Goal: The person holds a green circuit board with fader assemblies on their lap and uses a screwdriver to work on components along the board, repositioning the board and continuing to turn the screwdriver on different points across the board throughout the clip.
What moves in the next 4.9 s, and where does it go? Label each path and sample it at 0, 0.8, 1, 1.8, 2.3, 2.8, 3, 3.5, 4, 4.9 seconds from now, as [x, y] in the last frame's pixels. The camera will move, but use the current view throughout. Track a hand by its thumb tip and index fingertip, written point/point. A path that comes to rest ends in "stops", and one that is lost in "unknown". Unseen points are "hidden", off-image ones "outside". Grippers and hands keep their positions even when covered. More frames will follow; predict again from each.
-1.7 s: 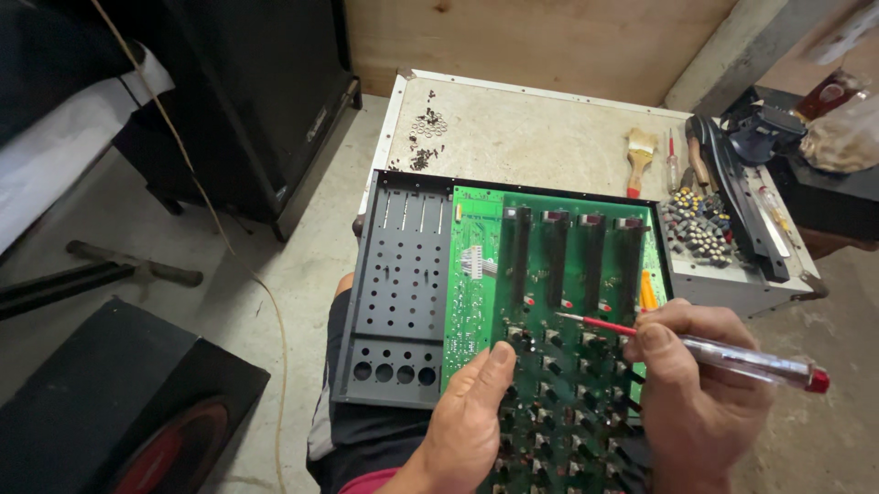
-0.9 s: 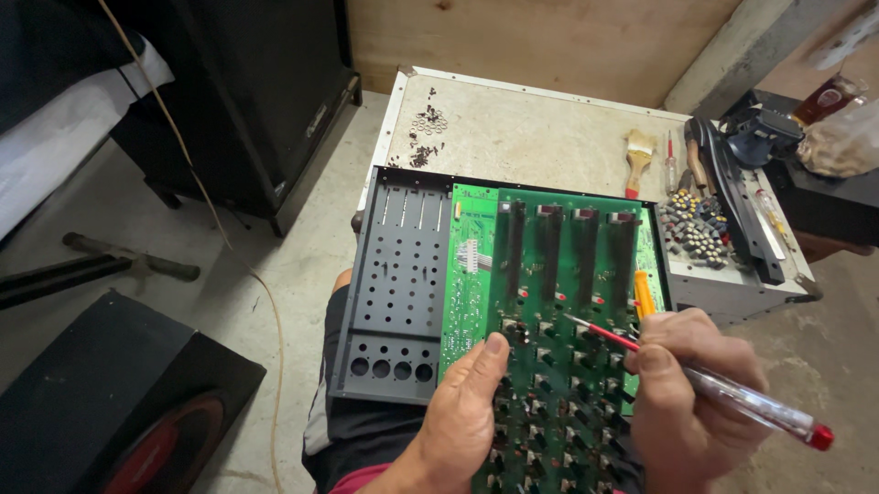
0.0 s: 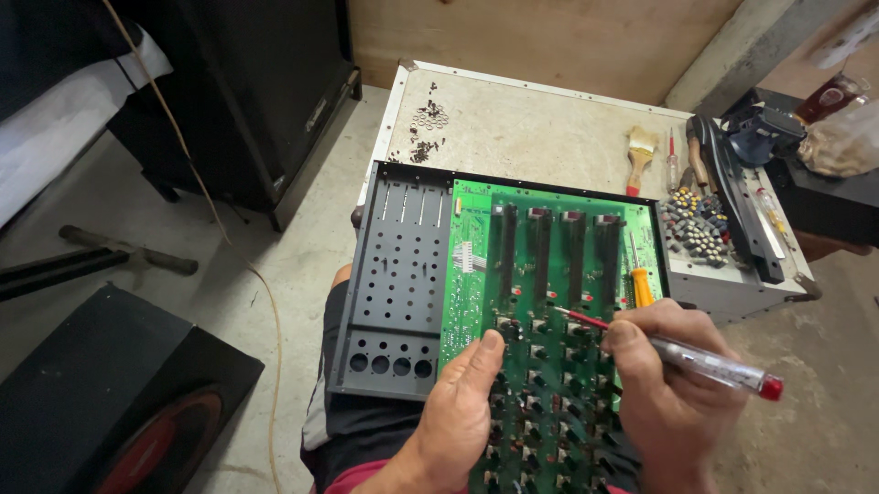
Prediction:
dark green circuit board with faders: [552, 354] [555, 353] [560, 351] [586, 365] [585, 366] [588, 361] [579, 361] [566, 367] [578, 372] [564, 352]
clear and red tester screwdriver: [670, 350] [738, 354] [732, 344] [709, 291] [706, 288] [647, 339] [633, 338] [602, 337] [635, 350] [677, 309]
left hand: [489, 337]/[536, 344] [490, 339]/[534, 349] [494, 338]/[534, 350] [514, 359]/[561, 344] [511, 354]/[559, 346] [523, 350]/[568, 339] [525, 350]/[565, 342] [521, 351]/[562, 337] [519, 353]/[563, 344] [505, 350]/[487, 297]
right hand: [626, 326]/[630, 323] [697, 329]/[701, 320] [679, 308]/[703, 312] [604, 332]/[681, 260] [597, 325]/[673, 260] [581, 324]/[609, 304] [572, 321]/[595, 306] [551, 316]/[570, 299] [571, 325]/[593, 312] [637, 293]/[649, 268]

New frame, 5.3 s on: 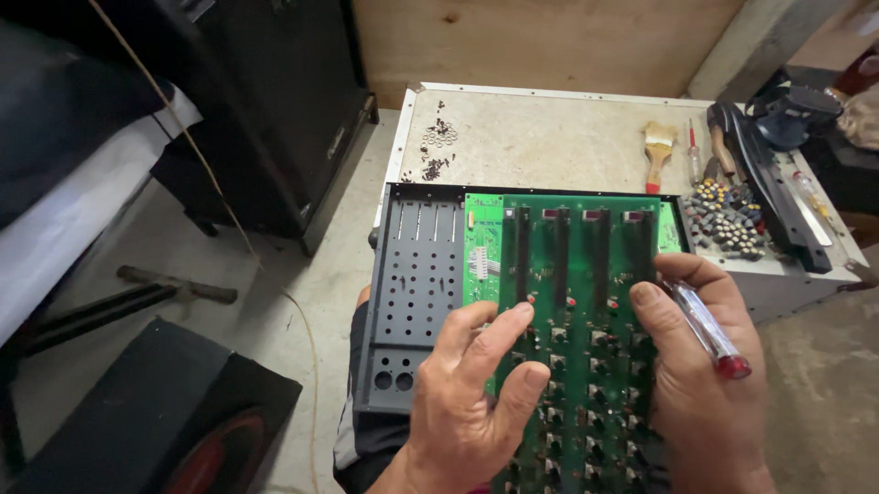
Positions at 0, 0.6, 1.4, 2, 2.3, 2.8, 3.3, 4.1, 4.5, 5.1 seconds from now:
dark green circuit board with faders: [578, 360] [578, 359] [579, 360] [594, 360] [600, 361] [598, 360] [600, 361] [602, 366] [590, 371] [576, 372]
clear and red tester screwdriver: [689, 307] [695, 308] [695, 309] [698, 315] [702, 316] [703, 314] [707, 312] [701, 310] [718, 318] [782, 341]
left hand: [542, 367]/[521, 308] [550, 371]/[526, 311] [537, 345]/[526, 306] [541, 317]/[533, 305] [546, 313]/[534, 312] [547, 311]/[535, 317] [548, 315]/[537, 320] [555, 316]/[543, 318] [557, 335]/[518, 319] [543, 359]/[563, 326]
right hand: [643, 291]/[658, 261] [645, 290]/[658, 262] [644, 293]/[661, 264] [645, 302]/[674, 267] [651, 304]/[675, 268] [652, 303]/[676, 267] [656, 302]/[678, 268] [632, 320]/[672, 267] [663, 318]/[684, 268] [749, 312]/[728, 284]

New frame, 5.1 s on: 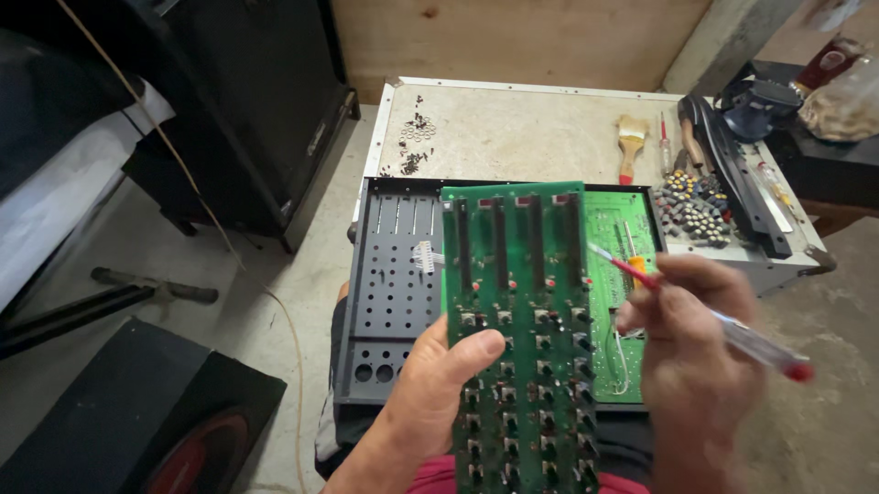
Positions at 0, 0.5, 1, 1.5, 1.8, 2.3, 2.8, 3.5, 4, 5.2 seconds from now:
dark green circuit board with faders: [523, 349] [530, 342] [530, 342] [539, 341] [537, 342] [534, 346] [539, 344] stops
clear and red tester screwdriver: [703, 314] [708, 333] [705, 328] [717, 340] [714, 343] [724, 337] [714, 345] [719, 340] [700, 343] [730, 349]
left hand: [492, 337]/[514, 307] [499, 345]/[521, 306] [500, 346]/[522, 307] [508, 346]/[532, 306] [507, 345]/[531, 307] [502, 338]/[530, 313] [505, 342]/[531, 310] [506, 344]/[530, 309] stops
right hand: [676, 289]/[660, 264] [649, 324]/[658, 312] [646, 318]/[653, 304] [651, 329]/[662, 321] [646, 328]/[654, 320] [659, 325]/[671, 309] [647, 330]/[658, 319] [657, 331]/[665, 325] [639, 335]/[646, 329] [662, 340]/[660, 330]

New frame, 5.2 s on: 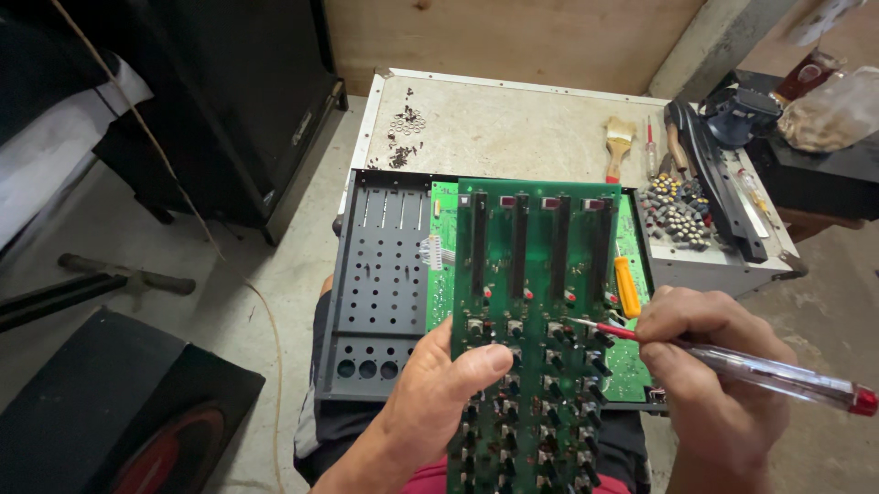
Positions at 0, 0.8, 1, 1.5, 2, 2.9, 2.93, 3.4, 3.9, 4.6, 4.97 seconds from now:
dark green circuit board with faders: [533, 351] [530, 350] [532, 351] [531, 350] [539, 351] [540, 350] [540, 351] [537, 353] [536, 353] [535, 352] [493, 334]
clear and red tester screwdriver: [722, 361] [721, 357] [722, 357] [714, 356] [678, 361] [677, 352] [679, 354] [670, 356] [736, 366] [752, 356] [759, 351]
left hand: [500, 355]/[522, 318] [498, 354]/[519, 316] [497, 356]/[522, 322] [499, 357]/[521, 320] [511, 351]/[531, 324] [514, 347]/[535, 323] [514, 348]/[535, 324] [511, 349]/[531, 324] [507, 345]/[531, 317] [502, 348]/[526, 314] [453, 316]/[482, 292]
right hand: [654, 350]/[652, 340] [658, 347]/[654, 338] [660, 347]/[655, 335] [654, 346]/[651, 334] [616, 347]/[622, 332] [611, 341]/[619, 329] [612, 342]/[620, 330] [605, 345]/[610, 332] [671, 353]/[681, 343] [770, 403]/[790, 388] [723, 351]/[722, 336]

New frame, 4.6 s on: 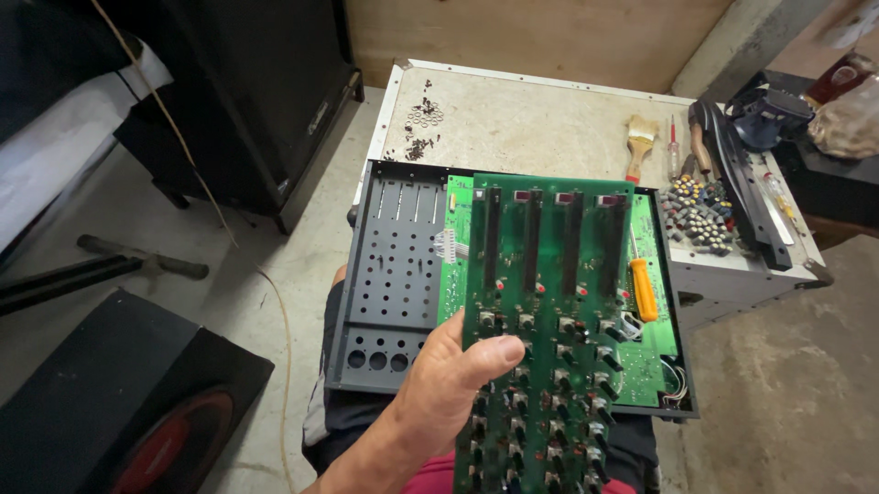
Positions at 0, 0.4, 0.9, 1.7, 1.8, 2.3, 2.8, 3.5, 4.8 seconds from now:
dark green circuit board with faders: [544, 349] [502, 329] [459, 362] [444, 356] [441, 355] [439, 356] [440, 354] [465, 366] [462, 350]
clear and red tester screwdriver: [764, 363] [772, 358] [641, 360] [634, 326] [633, 317] [619, 321] [630, 322] [609, 321] [598, 307]
left hand: [511, 344]/[536, 311] [463, 310]/[493, 287] [430, 344]/[448, 305] [407, 340]/[435, 300] [407, 340]/[435, 301] [401, 339]/[431, 304] [403, 339]/[434, 301] [445, 375]/[465, 329] [440, 346]/[461, 308]
right hand: [780, 410]/[801, 396] [734, 357]/[734, 341] [586, 340]/[592, 317] [569, 315]/[574, 294] [569, 312]/[575, 291] [554, 307]/[550, 295] [560, 309]/[559, 295] [553, 319]/[542, 300] [544, 291]/[536, 284]

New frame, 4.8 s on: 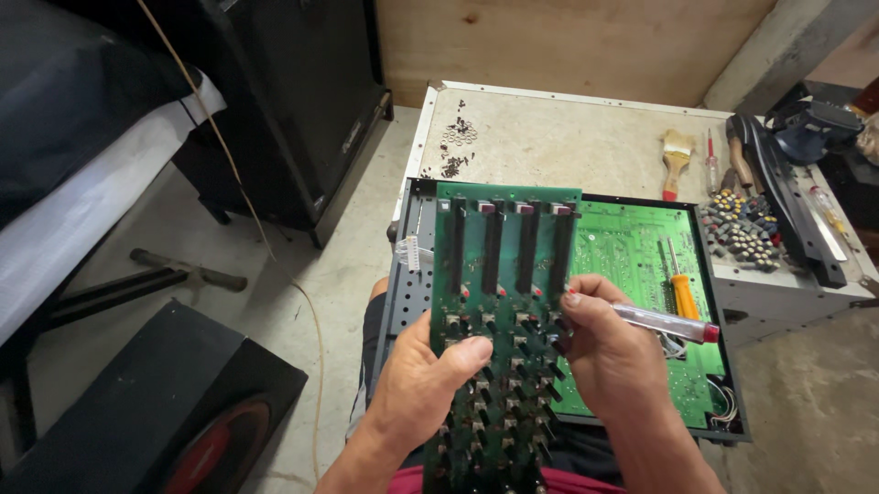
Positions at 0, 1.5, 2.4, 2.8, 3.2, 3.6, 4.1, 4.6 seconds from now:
dark green circuit board with faders: [499, 351] [465, 330] [514, 373] [530, 356] [536, 342] [538, 332] [539, 331] [531, 335]
clear and red tester screwdriver: [626, 313] [650, 333] [658, 335] [671, 372] [611, 342] [613, 331] [601, 342] [580, 345]
left hand: [480, 346]/[498, 312] [430, 289]/[450, 280] [442, 287]/[491, 290] [468, 296]/[511, 293] [474, 301]/[522, 306] [477, 290]/[509, 296] [442, 255]/[463, 254] [474, 269]/[513, 285]
right hand: [575, 298]/[567, 292] [629, 306]/[603, 273] [639, 310]/[625, 289] [638, 347]/[652, 335] [595, 345]/[590, 303] [602, 330]/[599, 296] [573, 330]/[582, 301] [551, 331]/[556, 302]

